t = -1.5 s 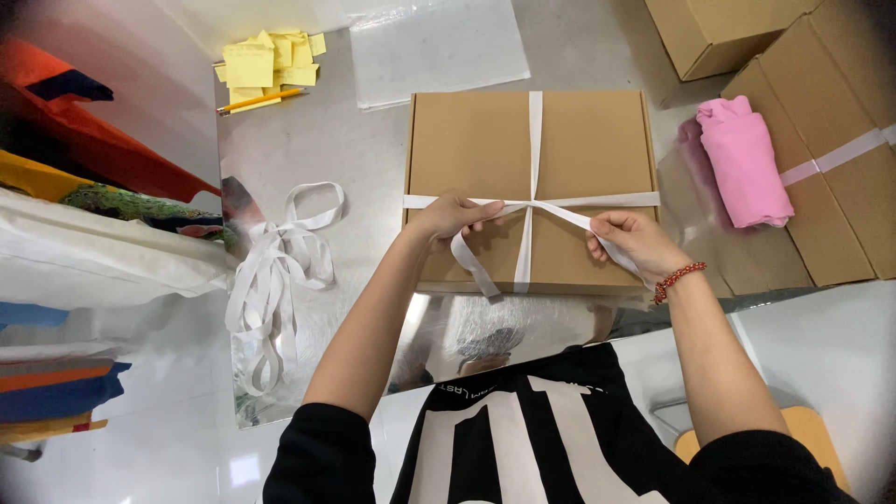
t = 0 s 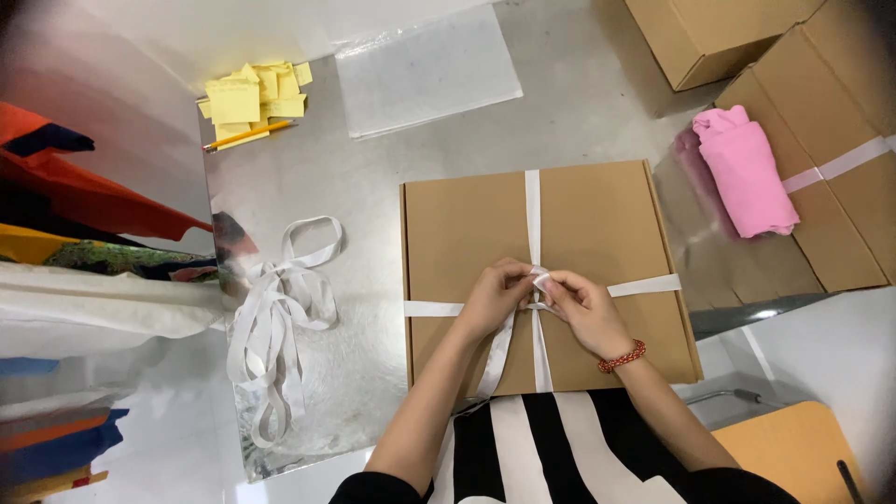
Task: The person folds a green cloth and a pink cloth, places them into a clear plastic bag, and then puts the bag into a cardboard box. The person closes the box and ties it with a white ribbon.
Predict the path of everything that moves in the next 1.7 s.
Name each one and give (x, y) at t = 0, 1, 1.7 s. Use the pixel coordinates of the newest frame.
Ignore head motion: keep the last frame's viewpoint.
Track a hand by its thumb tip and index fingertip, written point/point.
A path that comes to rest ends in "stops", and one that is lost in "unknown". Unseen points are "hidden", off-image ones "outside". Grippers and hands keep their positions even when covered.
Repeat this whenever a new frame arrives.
right hand: (550, 284)/(538, 281) (542, 293)/(524, 275) (564, 275)/(574, 243)

